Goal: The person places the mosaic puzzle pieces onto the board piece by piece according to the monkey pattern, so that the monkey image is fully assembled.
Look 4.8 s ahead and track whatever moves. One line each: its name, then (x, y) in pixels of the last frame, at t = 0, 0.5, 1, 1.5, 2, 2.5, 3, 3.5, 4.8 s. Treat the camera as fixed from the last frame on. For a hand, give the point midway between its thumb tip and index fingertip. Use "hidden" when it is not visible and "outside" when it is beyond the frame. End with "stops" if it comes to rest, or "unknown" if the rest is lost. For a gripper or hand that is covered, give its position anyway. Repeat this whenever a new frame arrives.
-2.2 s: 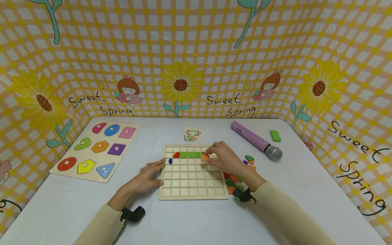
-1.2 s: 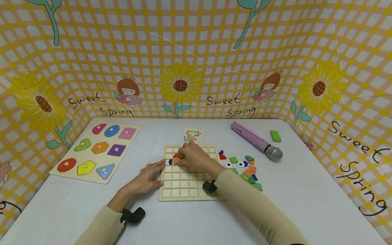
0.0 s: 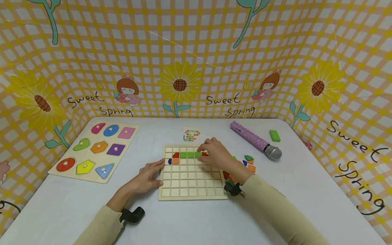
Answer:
white eye tile: (240, 163) (240, 163) (240, 163) (240, 163) (232, 162) (203, 162) (185, 161) stops
right hand: (208, 156) (240, 159) (249, 163) (249, 163) (241, 162) (213, 162) (196, 160) (193, 160) (218, 155)

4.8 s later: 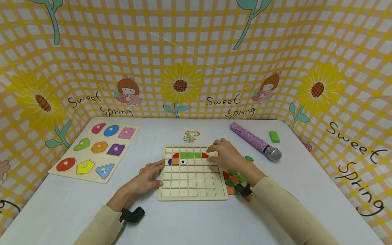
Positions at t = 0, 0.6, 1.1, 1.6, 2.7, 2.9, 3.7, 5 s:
white eye tile: (228, 165) (228, 165) (228, 164) (227, 164) (200, 160) stops
right hand: (217, 156) (240, 162) (239, 163) (236, 165) (210, 159) (209, 159) (212, 156) (254, 159)

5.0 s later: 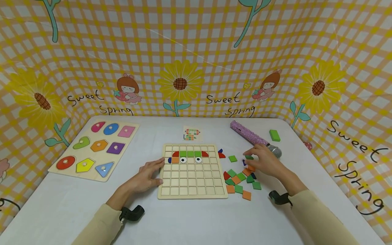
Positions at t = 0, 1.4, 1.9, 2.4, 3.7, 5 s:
orange square tile: (251, 168) (251, 167) (241, 162) (214, 159) (206, 160) (206, 160)
right hand: (254, 158) (264, 167) (252, 162) (226, 158) (223, 154) (231, 151)

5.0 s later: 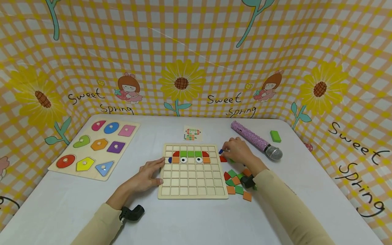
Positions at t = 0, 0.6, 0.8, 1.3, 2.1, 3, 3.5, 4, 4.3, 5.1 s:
blue semicircle tile: (221, 151) (221, 151) (221, 151) (221, 150) (215, 158) (212, 159) stops
right hand: (232, 152) (230, 152) (230, 152) (229, 152) (223, 159) (221, 160) (221, 160) (226, 158) (232, 164) (239, 174)

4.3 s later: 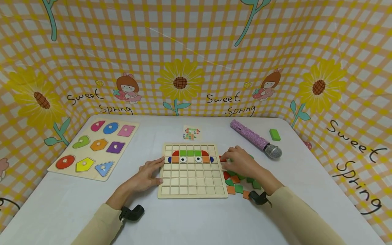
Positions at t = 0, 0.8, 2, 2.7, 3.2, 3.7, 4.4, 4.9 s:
red quarter-circle tile: (227, 175) (227, 175) (226, 174) (227, 175) (227, 175) (225, 172) (187, 167) (176, 166)
right hand: (231, 163) (238, 173) (234, 174) (236, 176) (237, 176) (236, 173) (200, 167) (189, 166)

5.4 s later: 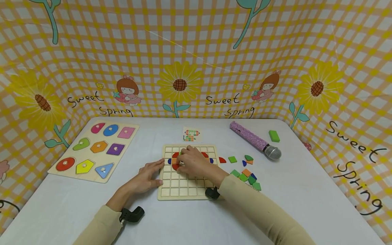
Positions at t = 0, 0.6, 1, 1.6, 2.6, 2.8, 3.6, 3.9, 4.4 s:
light green square tile: (243, 178) (243, 178) (243, 178) (243, 178) (243, 178) (242, 177) (195, 169) (184, 167) (183, 167)
right hand: (188, 168) (188, 167) (200, 162) (240, 166) (252, 178) (251, 176) (206, 168) (196, 166) (195, 167)

